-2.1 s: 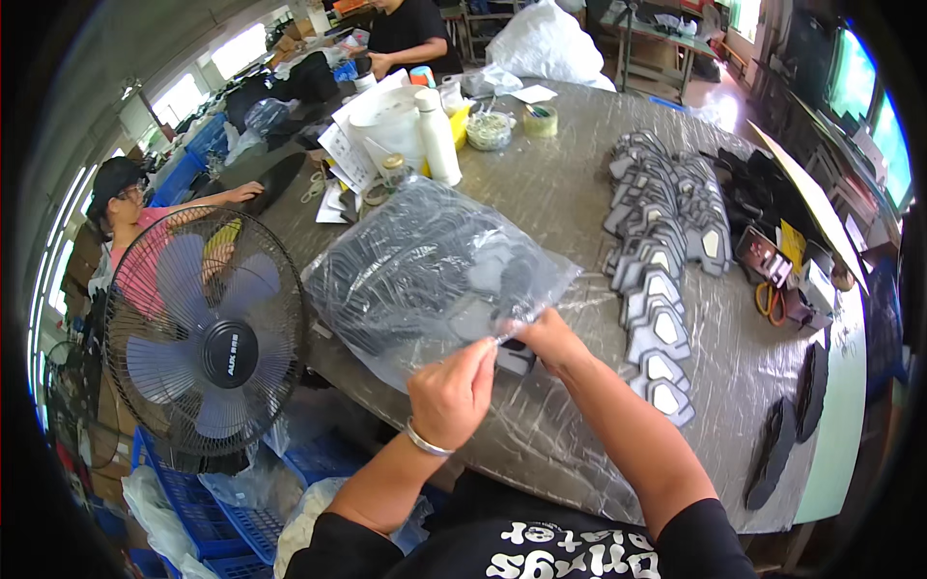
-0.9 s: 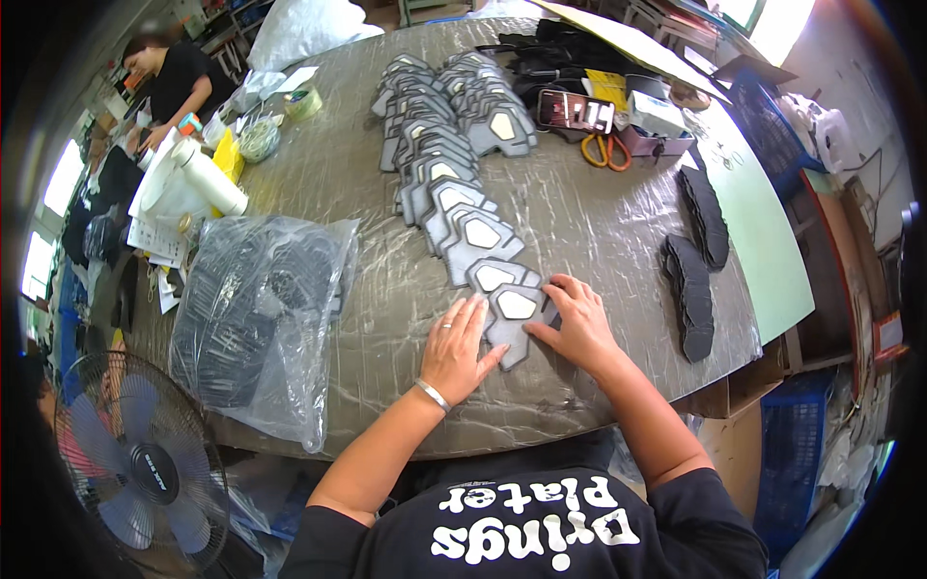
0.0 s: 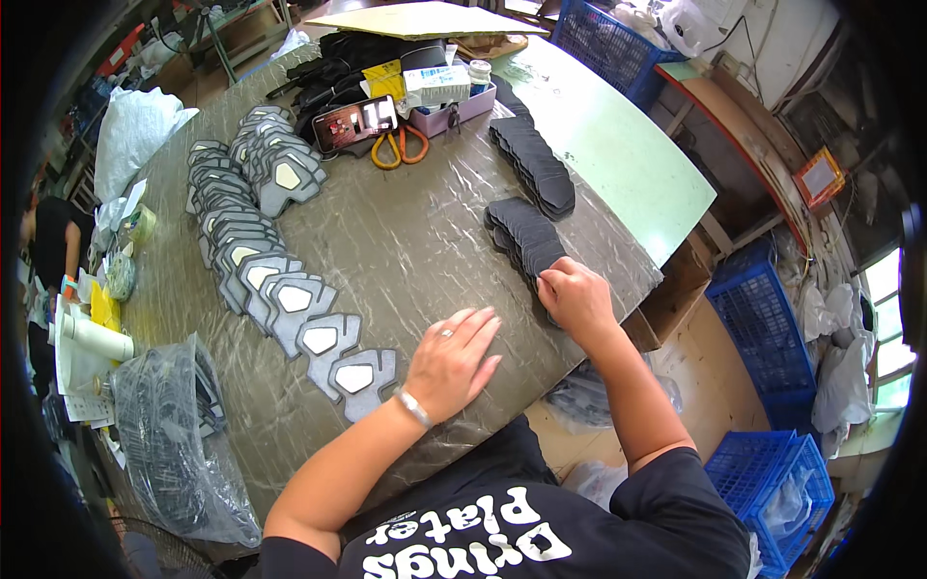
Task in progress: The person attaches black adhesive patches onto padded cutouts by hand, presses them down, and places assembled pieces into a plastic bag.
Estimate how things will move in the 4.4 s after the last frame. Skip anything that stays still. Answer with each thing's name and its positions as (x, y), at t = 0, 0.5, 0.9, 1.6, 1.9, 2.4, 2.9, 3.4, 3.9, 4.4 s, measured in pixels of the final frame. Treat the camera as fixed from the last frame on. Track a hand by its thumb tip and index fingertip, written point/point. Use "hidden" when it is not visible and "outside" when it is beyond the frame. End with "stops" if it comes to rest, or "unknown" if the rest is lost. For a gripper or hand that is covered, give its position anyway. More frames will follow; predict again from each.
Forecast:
black adhesive patch: hidden (581, 257) (578, 304) (396, 382) (370, 381) (368, 377) stops
left hand: (492, 357)/(493, 318) (531, 303)/(534, 275) (534, 302)/(524, 279) (376, 408)/(358, 387) (368, 430)/(350, 405) (372, 429)/(354, 403) (370, 425)/(359, 391) (377, 417)/(364, 386) (377, 414)/(357, 378) (374, 431)/(356, 395)
right hand: (537, 284)/(545, 277) (599, 256)/(594, 254) (568, 287)/(569, 283) (424, 379)/(436, 382) (396, 373)/(411, 382) (392, 369)/(408, 376) (395, 374)/(412, 380) (396, 371)/(405, 363) (406, 417)/(378, 380) (402, 410)/(376, 390)

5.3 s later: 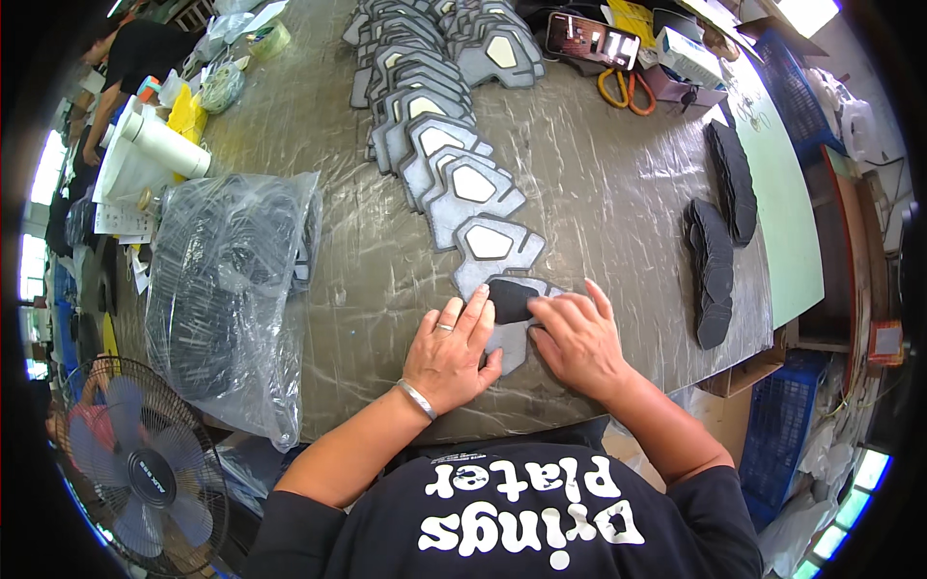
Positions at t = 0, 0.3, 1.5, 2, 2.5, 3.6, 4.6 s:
gray padded cutout: (513, 316) (506, 314) (364, 342) stops
gray padded cutout: (492, 250) (492, 250) (508, 328) (520, 344) (525, 350) stops
black adhesive patch: (511, 301) (509, 300) (360, 325) stops
black adhesive patch: hidden hidden hidden (709, 289) (721, 277) (573, 326) (529, 340)
left hand: (493, 350)/(491, 299) (503, 340)/(491, 285) (504, 365)/(493, 310) (507, 371)/(498, 327) (588, 371)/(608, 325) (551, 321)/(548, 320) (500, 385)/(501, 357)
right hand: (533, 335)/(532, 302) (515, 318)/(531, 274) (673, 285)/(695, 269) (703, 281)/(704, 279) (737, 278)/(729, 277) (607, 328)/(622, 306) (553, 333)/(561, 346)

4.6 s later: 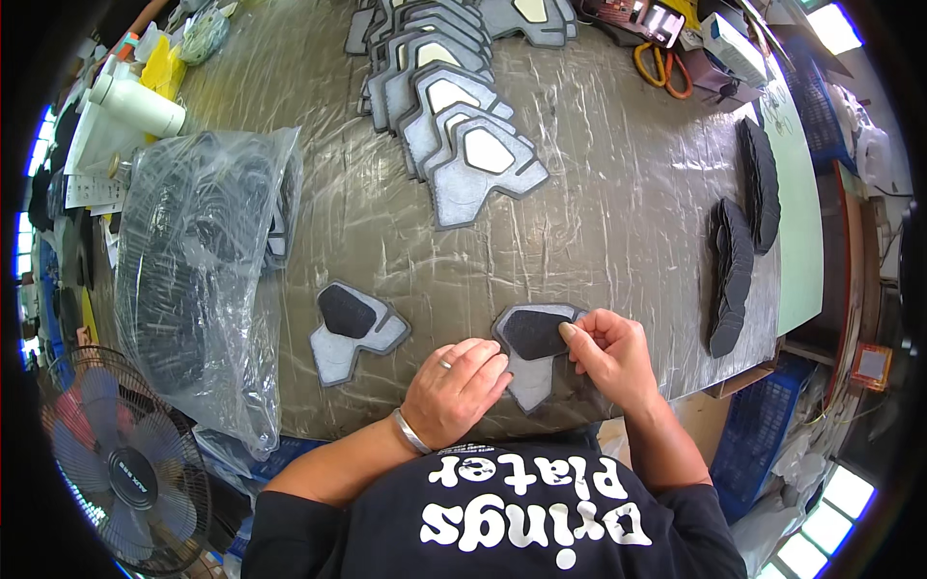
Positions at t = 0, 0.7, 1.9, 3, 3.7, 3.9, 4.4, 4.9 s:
gray padded cutout: (533, 349) (533, 349) (533, 349) (474, 378) (358, 367) stops
gray padded cutout: (484, 169) (484, 169) (484, 169) (484, 169) (466, 122) (455, 118) (480, 139) (524, 204)
overlapping bunch of gray padded cutouts: (439, 94) (439, 94) (439, 94) (439, 94) (433, 62) (431, 52) (446, 75) (461, 97)
black adhesive patch: (536, 333) (533, 334) (520, 324) (465, 329) hidden hidden hidden hidden
left hand: (501, 380)/(506, 353) (496, 372)/(517, 335) (487, 380)/(509, 344) (460, 350)/(447, 301) (454, 121)/(365, 57) (450, 76)/(373, 39) (441, 67)/(371, 45) (446, 107)/(411, 57)
right hand: (565, 328)/(571, 342) (559, 329)/(566, 340) (536, 387)/(535, 343) (499, 352)/(504, 310) (478, 149)/(508, 83) (470, 128)/(501, 55) (461, 82)/(458, 22) (443, 172)/(459, 87)

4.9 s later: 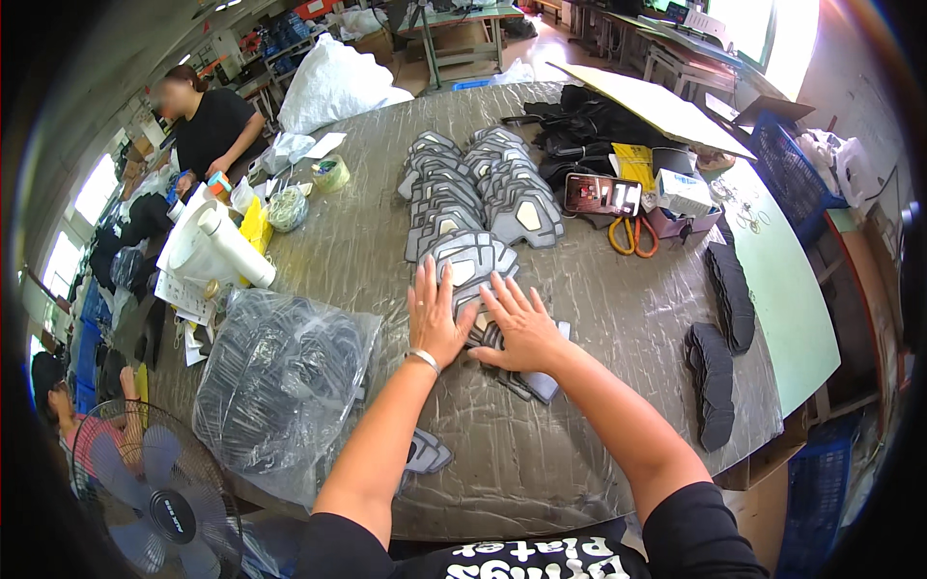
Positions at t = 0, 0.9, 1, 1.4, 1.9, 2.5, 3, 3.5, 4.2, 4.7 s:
gray padded cutout: (533, 368) (578, 422) (582, 428) (587, 452) (579, 439) (552, 405) (554, 452) (569, 456) (559, 450) (559, 450)
gray padded cutout: hidden hidden hidden hidden hidden (520, 359) (541, 417) (560, 420) (548, 413) (548, 413)
overlapping bunch of gray padded cutouts: (485, 297) (503, 336) (503, 339) (509, 356) (506, 344) (495, 307) (500, 327) stops
left hand: (477, 301)/(451, 263) (496, 325)/(483, 287) (508, 356)/(495, 319) (518, 391)/(489, 351) (502, 350)/(482, 354) (496, 333)/(465, 302) (522, 426)/(510, 382) (527, 447)/(523, 406) (625, 462)/(642, 432) (680, 379)/(690, 342)
right hand: (477, 349)/(485, 286) (512, 420)/(531, 365) (516, 429)/(533, 374) (539, 457)/(563, 403) (539, 458)/(558, 406) (508, 433)/(536, 377) (532, 478)/(563, 425) (563, 495)/(568, 462) (695, 394)/(708, 387) (702, 403)/(708, 394)

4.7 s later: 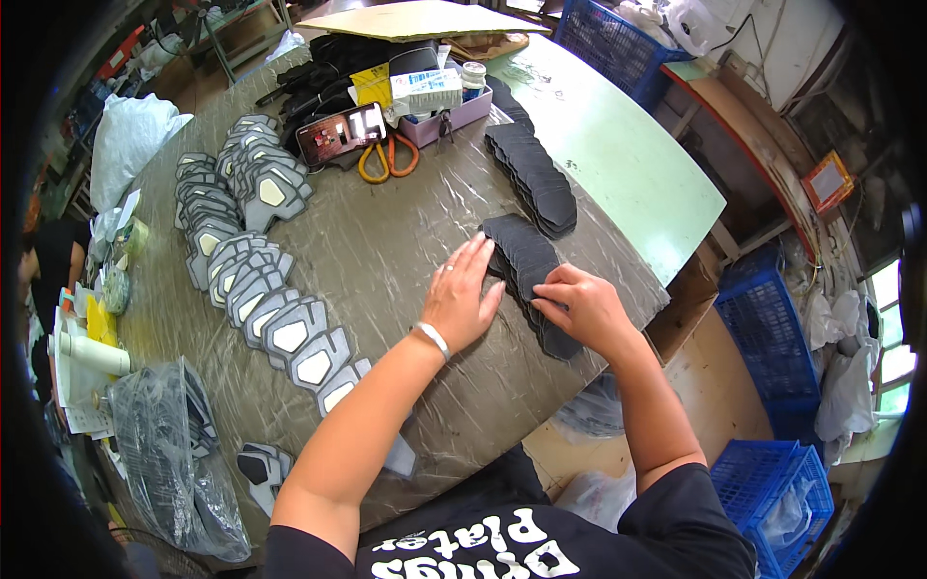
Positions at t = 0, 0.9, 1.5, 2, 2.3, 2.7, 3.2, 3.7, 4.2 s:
fanned stack of black patches: (530, 279) (519, 304) (503, 308) stops
black adhesive patch: hidden (547, 310) (581, 357) (423, 443) (424, 416) (393, 418) stops
left hand: (499, 287)/(492, 242) (475, 286)/(469, 265) (511, 360)/(506, 337) (394, 448)/(401, 443) (385, 454)/(371, 434) (394, 465)/(379, 445) (393, 463)/(378, 436) (394, 459)/(384, 426) (396, 468)/(380, 430)
right hand: (539, 304)/(542, 292) (561, 311)/(559, 312) (565, 336)/(568, 333) (439, 431)/(447, 425) (435, 418)/(450, 425) (405, 410)/(421, 422) (406, 411)/(422, 421) (408, 411)/(431, 414) (426, 473)/(395, 426)

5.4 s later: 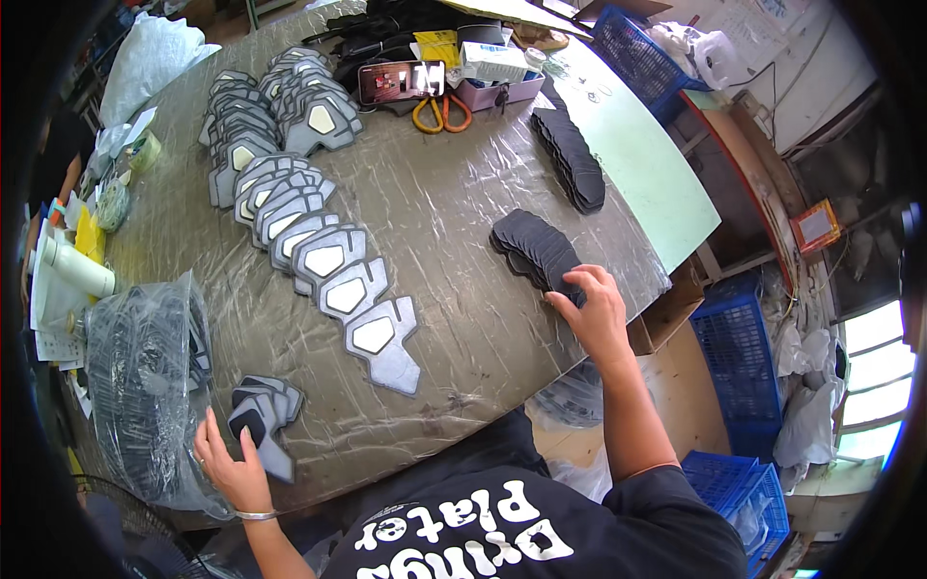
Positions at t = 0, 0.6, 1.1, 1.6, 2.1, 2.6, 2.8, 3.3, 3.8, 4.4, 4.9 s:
black adhesive patch: hidden (564, 276) (580, 311) (413, 361) (393, 343) (390, 340) (388, 341) (393, 337) (388, 335) stops
left hand: (243, 432)/(218, 408) (543, 314)/(552, 282) (544, 310)/(533, 291) (395, 371)/(386, 370) (394, 397)/(381, 374) (396, 399)/(382, 370) (394, 399)/(378, 358) (394, 386)/(383, 351) (396, 394)/(380, 351) (395, 396)/(391, 356) (395, 398)/(391, 361)
right hand: (555, 291)/(567, 273) (572, 275)/(571, 274) (566, 292)/(570, 288) (429, 352)/(436, 323) (405, 326)/(426, 336) (402, 323)/(423, 331) (402, 323)/(422, 330) (403, 326)/(426, 326) (421, 394)/(400, 347) (422, 390)/(404, 353) (404, 336)/(409, 299)

